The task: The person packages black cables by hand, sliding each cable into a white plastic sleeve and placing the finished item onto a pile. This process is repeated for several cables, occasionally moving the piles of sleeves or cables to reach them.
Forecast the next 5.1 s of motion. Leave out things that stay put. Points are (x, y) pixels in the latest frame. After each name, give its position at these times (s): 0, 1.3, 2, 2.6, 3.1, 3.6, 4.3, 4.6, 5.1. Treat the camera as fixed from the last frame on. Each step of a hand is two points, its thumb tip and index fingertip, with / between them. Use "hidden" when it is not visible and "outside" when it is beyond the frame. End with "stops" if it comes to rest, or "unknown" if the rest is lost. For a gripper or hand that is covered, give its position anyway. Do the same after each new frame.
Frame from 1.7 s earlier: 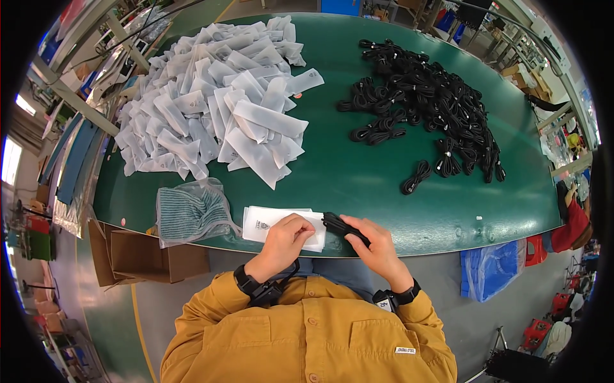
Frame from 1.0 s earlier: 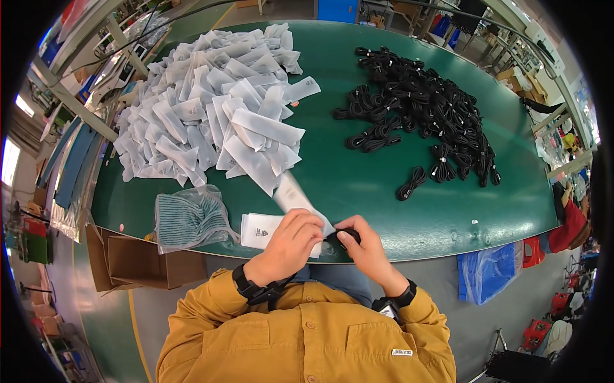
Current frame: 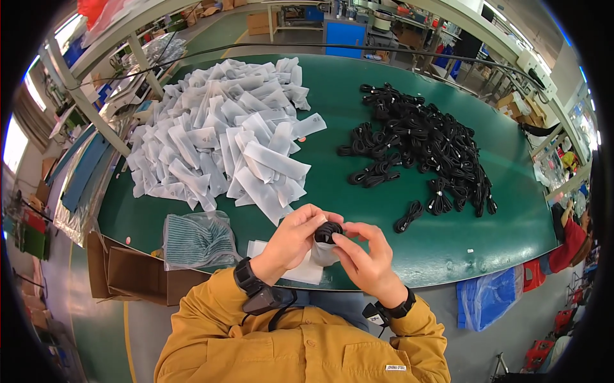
coiled black cable: (408, 216) (408, 216) (405, 221) (361, 251) (342, 263) (335, 269) (328, 233) hidden hidden
coiled black cable: (380, 179) (380, 179) (380, 179) (380, 179) (380, 179) (380, 179) (380, 179) (379, 180) (389, 213)
white plastic sleeve: (285, 262) (285, 262) (285, 262) (284, 260) (285, 260) (285, 261) (321, 235) (279, 167) (288, 175)
left hand: (319, 211)/(327, 217) (334, 246)/(338, 223) (294, 236)/(297, 219) (314, 267)/(312, 264) (312, 264)/(311, 262) (309, 266)/(307, 263) (315, 222)/(315, 221) (278, 169)/(278, 157) (315, 270)/(313, 265)
right hand: (340, 246)/(336, 236) (343, 245)/(346, 243) (405, 225)/(405, 215) (361, 262)/(360, 244) (346, 273)/(343, 254) (342, 274)/(337, 258) (342, 241)/(339, 223) (373, 185)/(375, 169) (387, 217)/(397, 210)

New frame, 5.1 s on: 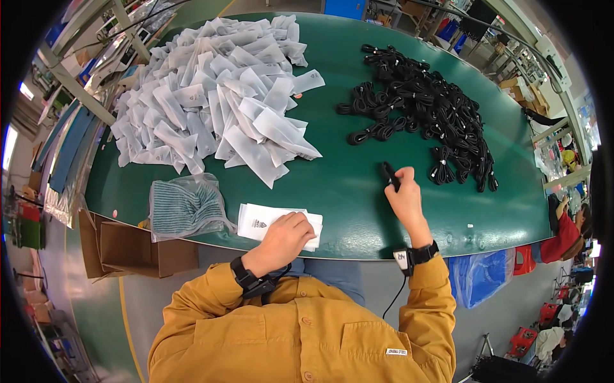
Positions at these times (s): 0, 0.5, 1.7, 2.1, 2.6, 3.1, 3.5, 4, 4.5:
coiled black cable: (390, 178) (349, 228) hidden hidden hidden hidden hidden hidden hidden
white plastic sleeve: (278, 225) (280, 227) (305, 178) (273, 119) hidden hidden hidden hidden hidden
pile of black cables: (424, 109) (424, 109) (424, 109) (424, 109) (424, 109) (424, 109) (424, 112) (413, 109) (399, 106)
left hand: (312, 237)/(309, 231) (310, 235)/(308, 235) (288, 148)/(293, 153) (273, 160)/(279, 120) (261, 158)/(287, 134) (254, 133)/(277, 112) (251, 133)/(271, 111) (253, 130)/(272, 106) (208, 169)/(215, 147)
right hand: (387, 183)/(398, 176) (349, 235)/(352, 221) (349, 212)/(348, 198) outside outside (404, 154)/(407, 125) (475, 141)/(488, 139) (437, 135)/(449, 125) (481, 167)/(492, 159)

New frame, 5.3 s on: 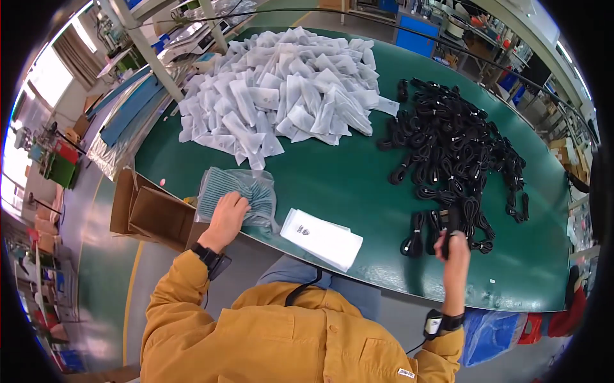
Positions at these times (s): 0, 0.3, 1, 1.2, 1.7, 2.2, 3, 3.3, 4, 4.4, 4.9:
coiled black cable: (447, 239) (405, 240) (403, 237) (398, 240) (390, 243) (368, 259) (375, 243) hidden hidden hidden hidden
coiled black cable: (414, 235) (414, 235) (414, 235) (414, 235) (414, 235) (414, 235) (414, 235) (414, 235) (413, 228) (381, 249) (381, 250)
white plastic sleeve: (321, 238) (321, 238) (321, 238) (321, 238) (319, 235) (318, 237) (346, 243) (354, 197) (328, 153) stops
left hand: (247, 213)/(245, 204) (247, 198)/(244, 192) (245, 202)/(243, 193) (271, 207)/(269, 197) (347, 256)/(348, 251) (343, 249)/(341, 246) (360, 238)/(357, 234) (348, 166)/(352, 165) (344, 253)/(344, 248) (344, 250)/(343, 248) (344, 248)/(343, 245)
right hand: (459, 234)/(446, 235) (410, 245)/(405, 247) (406, 244)/(406, 238) (398, 247)/(402, 236) (388, 250)/(395, 236) (371, 268)/(374, 251) (373, 252)/(379, 238) (384, 238)/(395, 220) (409, 239)/(422, 230) (382, 254)/(387, 250) (379, 261)/(381, 254)

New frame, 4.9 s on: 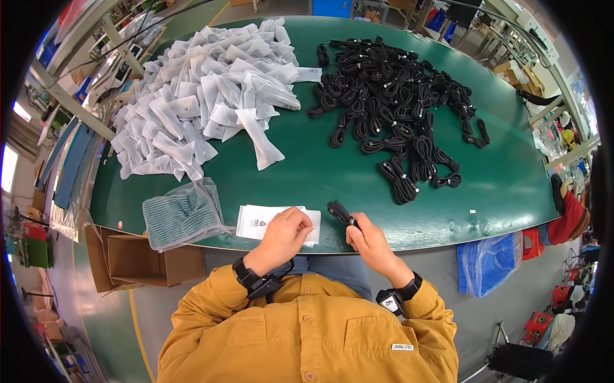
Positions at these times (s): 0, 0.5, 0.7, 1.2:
coiled black cable: (345, 217) (333, 232) (333, 233) (331, 214)
white plastic sleeve: (277, 225) (278, 225) (279, 224) (308, 227)
left hand: (308, 226)/(305, 224) (308, 223)/(305, 220) (309, 225)/(307, 221) (317, 215)/(313, 211)
right hand: (346, 229)/(347, 220) (339, 240)/(342, 224) (339, 242)/(339, 227) (339, 221)/(339, 206)

